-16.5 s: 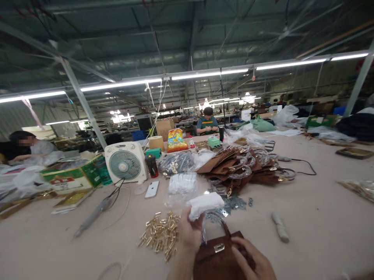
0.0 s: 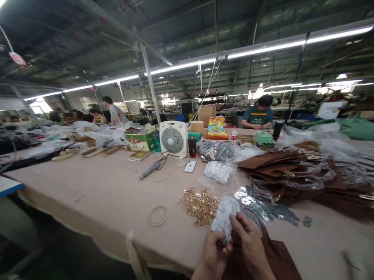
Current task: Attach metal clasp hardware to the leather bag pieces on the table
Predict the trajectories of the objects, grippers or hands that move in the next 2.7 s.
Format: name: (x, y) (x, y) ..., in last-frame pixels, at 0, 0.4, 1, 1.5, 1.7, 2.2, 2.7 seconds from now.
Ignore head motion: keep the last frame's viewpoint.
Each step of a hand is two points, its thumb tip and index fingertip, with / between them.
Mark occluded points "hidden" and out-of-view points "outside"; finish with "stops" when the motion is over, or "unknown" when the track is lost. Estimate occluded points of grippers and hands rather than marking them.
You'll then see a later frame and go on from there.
white paper packet of clasps: (225, 218) (222, 213) (228, 210) (224, 200) (218, 184) (208, 179) (206, 177)
left hand: (227, 234)/(227, 231) (227, 225)/(215, 202) (217, 212)/(207, 193) (210, 188)/(211, 188) (206, 180)/(206, 179) (197, 169)/(196, 169) (190, 158)/(192, 161)
right hand: (232, 221)/(230, 218) (224, 210)/(227, 215) (239, 197)/(230, 196) (237, 191)/(232, 192) (220, 190)/(221, 187) (223, 177)/(224, 175) (220, 177)/(222, 170)

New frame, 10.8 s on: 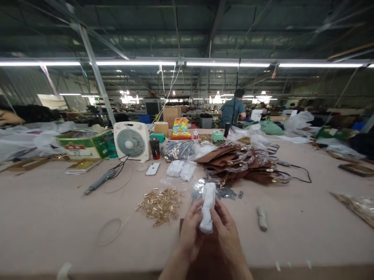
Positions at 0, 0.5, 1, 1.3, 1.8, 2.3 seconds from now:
white paper packet of clasps: (207, 207) (200, 223) (201, 237) (198, 239) (176, 199) (164, 185)
left hand: (204, 210)/(204, 201) (195, 222)/(199, 215) (196, 256)/(193, 211) (195, 245)/(184, 230) (162, 188)/(167, 190) (153, 173)/(156, 174)
right hand: (212, 209)/(211, 198) (209, 219)/(209, 215) (203, 224)/(199, 218) (204, 221)/(202, 212) (187, 202)/(189, 198) (182, 185)/(184, 180)

